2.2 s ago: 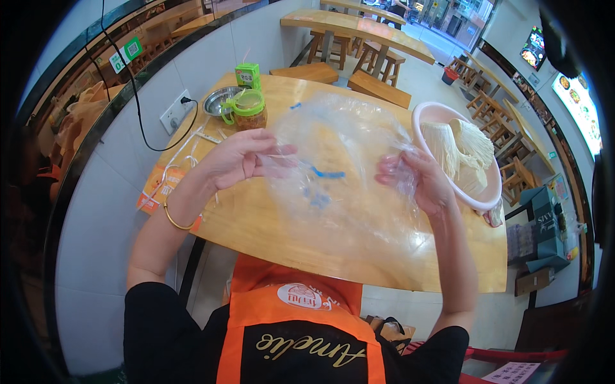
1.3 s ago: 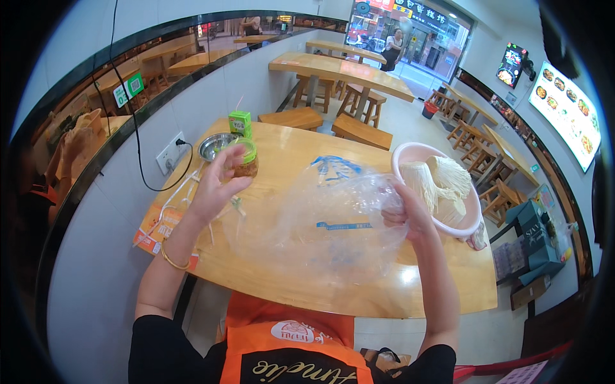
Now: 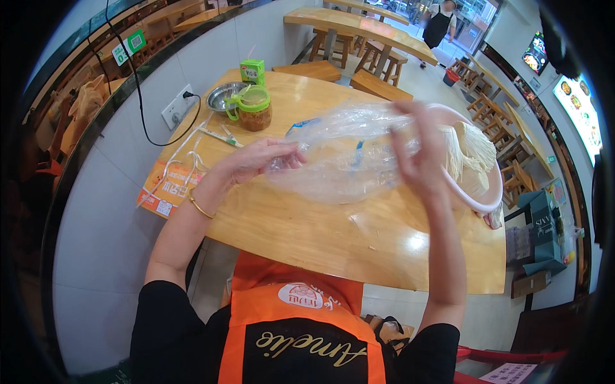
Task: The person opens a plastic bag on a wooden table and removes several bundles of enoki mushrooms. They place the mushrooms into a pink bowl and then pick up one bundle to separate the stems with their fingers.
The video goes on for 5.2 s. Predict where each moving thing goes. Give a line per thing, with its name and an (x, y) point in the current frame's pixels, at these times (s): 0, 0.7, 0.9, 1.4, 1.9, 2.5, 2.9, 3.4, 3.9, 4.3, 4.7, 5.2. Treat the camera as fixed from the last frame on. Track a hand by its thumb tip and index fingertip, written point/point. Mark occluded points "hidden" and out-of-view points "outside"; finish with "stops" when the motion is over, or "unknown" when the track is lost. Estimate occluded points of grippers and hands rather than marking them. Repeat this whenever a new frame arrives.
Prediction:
clear plastic bag with blue print: (346, 154) (344, 140) (345, 138) (351, 129) (349, 117) (354, 110) (354, 110) (354, 110) (351, 113) (342, 117) (347, 115) (347, 115)
enoki mushroom bundle: (452, 154) (452, 154) (452, 154) (452, 154) (452, 154) (440, 139) (442, 139) (445, 135) (463, 153) (440, 169) (431, 178) (405, 199)
left hand: (294, 148)/(301, 157) (275, 107)/(275, 102) (326, 131)/(337, 127) (331, 147)/(331, 133) (322, 130)/(326, 112) (362, 103)/(362, 117) (355, 173)/(356, 180) (357, 181)/(358, 186) (349, 114)/(345, 111) (334, 135)/(331, 125) (358, 96)/(355, 103) (399, 229)/(405, 163)
right hand: (390, 132)/(397, 112) (357, 142)/(369, 108) (353, 147)/(363, 121) (360, 120)/(367, 99) (363, 146)/(366, 127) (428, 150)/(450, 122) (431, 146)/(456, 122) (436, 148)/(464, 123) (476, 162)/(510, 141) (460, 179)/(479, 150) (453, 184)/(462, 150) (398, 222)/(436, 162)

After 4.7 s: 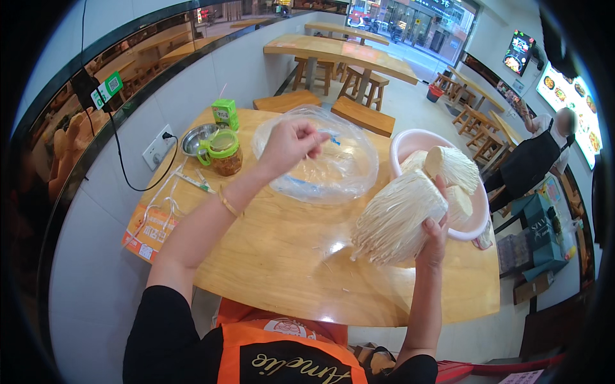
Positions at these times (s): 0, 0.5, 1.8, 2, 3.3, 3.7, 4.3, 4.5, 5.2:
enoki mushroom bundle: (401, 217) (369, 244) (343, 249) (337, 252) (294, 230) (312, 237) (356, 251) (352, 250) (342, 260)
half bundle of enoki mushrooms: hidden hidden hidden hidden (451, 180) (417, 184) stops
left hand: (322, 135)/(321, 142) (366, 274)/(371, 205) (347, 241)/(349, 219) (347, 249)/(344, 214) (262, 202)/(298, 198) (310, 265)/(320, 208) (320, 291)/(328, 273) (340, 275)/(342, 252) (329, 284)/(337, 246)
right hand: (425, 221)/(438, 178) (365, 267)/(407, 198) (345, 255)/(368, 209) (336, 258)/(354, 215) (455, 161)/(455, 148) (381, 210)/(356, 237) (373, 255)/(356, 241) (361, 259)/(351, 239) (367, 243)/(363, 235)

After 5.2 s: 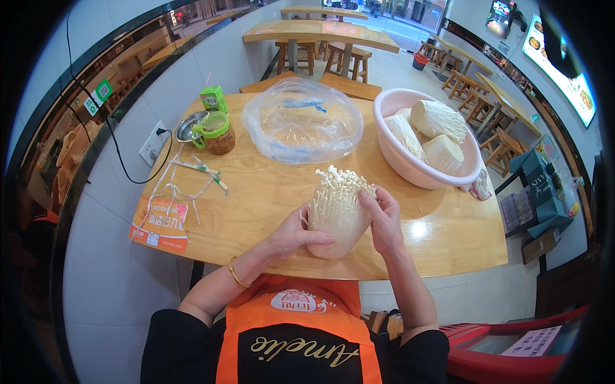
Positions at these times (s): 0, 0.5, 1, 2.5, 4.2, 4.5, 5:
enoki mushroom bundle: (339, 213) (337, 212) (337, 211) (375, 125) (399, 106) stops
enoki mushroom bundle: (438, 120) (438, 120) (438, 120) (438, 120) (434, 179) (432, 188) (352, 219)
left hand: (331, 239)/(334, 204) (325, 224)/(331, 204) (323, 216)/(332, 206) (371, 124)/(375, 122) (442, 168)/(431, 147) (427, 155)/(419, 159) (359, 172)/(364, 188)
right hand: (361, 194)/(356, 188) (349, 203)/(356, 181) (360, 191)/(359, 180) (394, 138)/(393, 117) (471, 168)/(442, 147) (460, 175)/(427, 156) (379, 182)/(350, 185)

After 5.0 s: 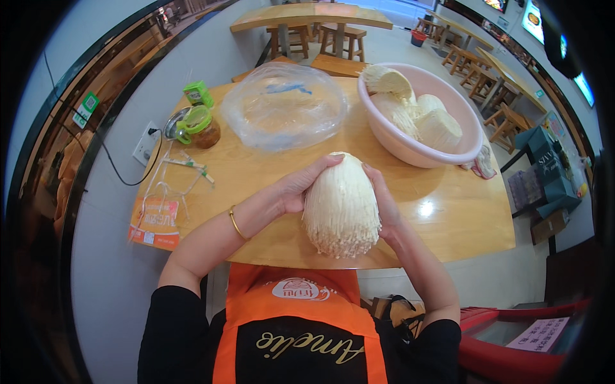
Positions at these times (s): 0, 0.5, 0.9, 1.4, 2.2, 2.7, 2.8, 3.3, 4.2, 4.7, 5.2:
enoki mushroom bundle: (341, 204) (338, 189) (337, 189) (346, 183) (349, 177) (332, 202) (332, 191) (310, 155) (319, 177) (340, 208) hidden
left hand: (341, 154)/(352, 170) (324, 155)/(330, 164) (333, 159)/(338, 163) (330, 162)/(336, 160) (330, 195)/(327, 163) (299, 158)/(319, 172) (288, 167)/(314, 170) (284, 194)/(299, 161) (304, 203)/(314, 171) unknown
right hand: (365, 164)/(336, 168) (351, 183)/(340, 175) (351, 189)/(343, 175) (362, 189)/(347, 176) (367, 186)/(350, 170) (354, 179)/(329, 164) (365, 146)/(336, 146) (326, 159)/(332, 141) (341, 162)/(342, 159) (378, 148)/(357, 157) (372, 152)/(354, 160)

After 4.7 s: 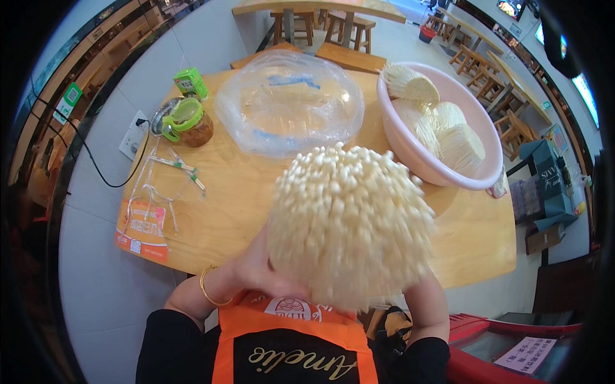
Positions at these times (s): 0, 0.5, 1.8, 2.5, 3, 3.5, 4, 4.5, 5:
enoki mushroom bundle: (348, 228) hidden (340, 210) (339, 212) (409, 75) (461, 78) (448, 99) stops
enoki mushroom bundle: (449, 115) (449, 115) (449, 115) (469, 105) (533, 164) (532, 178) (532, 159) (365, 192) (389, 222)
right hand: (396, 164)/(371, 170) (390, 168)/(367, 174) (449, 107)/(461, 117) (475, 107)/(489, 96) (537, 156)/(521, 129) (538, 173)/(515, 144) (543, 161)/(541, 137) (388, 240)/(424, 215) (406, 186)/(362, 171)

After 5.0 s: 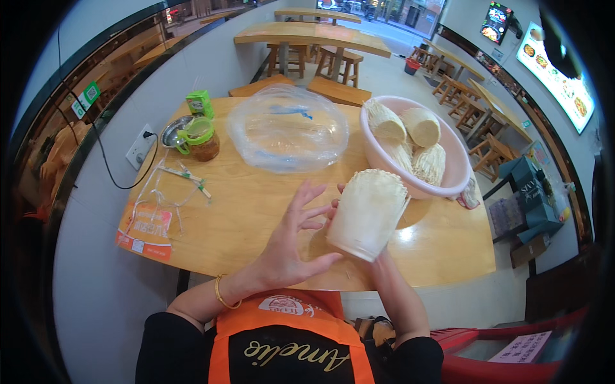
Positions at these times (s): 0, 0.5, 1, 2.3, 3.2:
enoki mushroom bundle: (368, 214) (348, 199) (294, 188) (309, 199) (323, 199)
left hand: (333, 253)/(308, 180) (338, 236)/(323, 194) (269, 187)/(316, 193) (307, 213)/(309, 194) (324, 212)/(322, 189)
right hand: (382, 194)/(347, 184) (389, 186)/(365, 175) (328, 208)/(328, 192) (334, 206)/(355, 181) (324, 217)/(338, 189)

